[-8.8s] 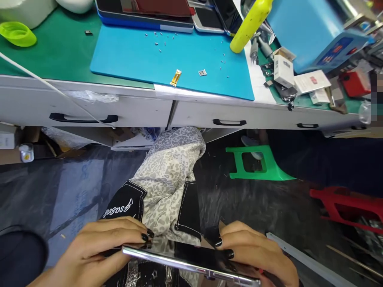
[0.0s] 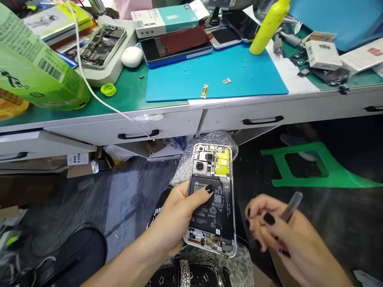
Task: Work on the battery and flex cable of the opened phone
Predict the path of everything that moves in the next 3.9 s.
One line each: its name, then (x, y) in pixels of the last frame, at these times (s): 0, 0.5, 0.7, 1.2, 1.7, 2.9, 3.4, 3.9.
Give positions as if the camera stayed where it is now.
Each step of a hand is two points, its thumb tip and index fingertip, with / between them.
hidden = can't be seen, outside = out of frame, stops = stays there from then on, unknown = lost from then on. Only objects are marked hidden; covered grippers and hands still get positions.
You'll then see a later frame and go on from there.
opened Huawei smartphone: (211, 198) (216, 195) (217, 192) (219, 193) (213, 187) (215, 200) (221, 203) (227, 199)
metal tweezers: (280, 225) (264, 257) (264, 255) (263, 246) (266, 257) hidden hidden (279, 254)
left hand: (216, 186)/(221, 188) (222, 186)/(221, 195) (223, 188)/(221, 198) (226, 188)/(224, 199) (234, 203)/(224, 191) (247, 241)/(248, 217) (238, 268)/(256, 214) (245, 233)/(265, 214)
right hand: (256, 206)/(252, 215) (231, 244)/(221, 251) (236, 243)/(222, 250) (230, 232)/(227, 242) (227, 235)/(231, 246) unknown

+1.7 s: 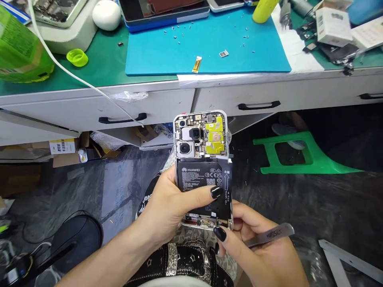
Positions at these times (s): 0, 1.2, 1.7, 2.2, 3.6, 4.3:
opened Huawei smartphone: (203, 172) (203, 186) (210, 189) (217, 185) (208, 177) (212, 174)
metal tweezers: (254, 242) hidden hidden (268, 239) (247, 226) (242, 225)
left hand: (225, 189)/(214, 176) (236, 230)/(239, 203) (225, 257)/(249, 201) (235, 222)/(259, 201) (219, 179)/(215, 184) (217, 182)/(214, 191)

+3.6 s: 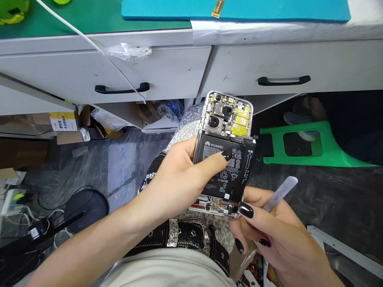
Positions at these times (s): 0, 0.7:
metal tweezers: (266, 209) (257, 207)
left hand: (237, 156)/(231, 162) (235, 158)/(229, 169)
right hand: (235, 204)/(230, 216) (223, 206)/(223, 214)

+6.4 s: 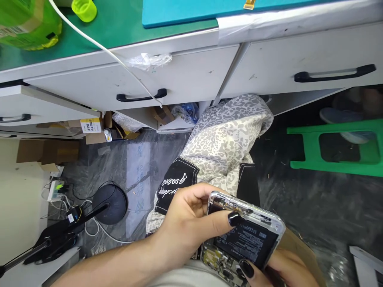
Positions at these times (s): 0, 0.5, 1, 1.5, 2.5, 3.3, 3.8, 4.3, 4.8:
opened Huawei smartphone: (239, 243) (245, 248) (241, 240) (238, 242) (243, 236) (253, 236) (252, 235) outside (230, 283)
metal tweezers: hidden hidden hidden (281, 236) (283, 238) (302, 251) (302, 249) outside (271, 255)
left hand: (238, 215)/(230, 206) (243, 215)/(238, 216) (245, 204)/(240, 204) (226, 236)/(216, 228) (236, 256)/(219, 237) (238, 249)/(225, 242) (235, 246)/(224, 234) outside (210, 264)/(215, 238)

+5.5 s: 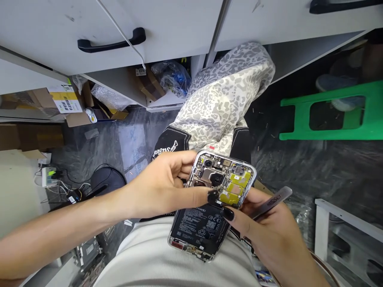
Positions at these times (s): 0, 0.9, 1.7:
left hand: (219, 196)/(225, 174) (209, 220)/(227, 181) (210, 215)/(233, 176)
right hand: (221, 212)/(217, 188) (223, 216)/(217, 191) (234, 218)/(217, 202)

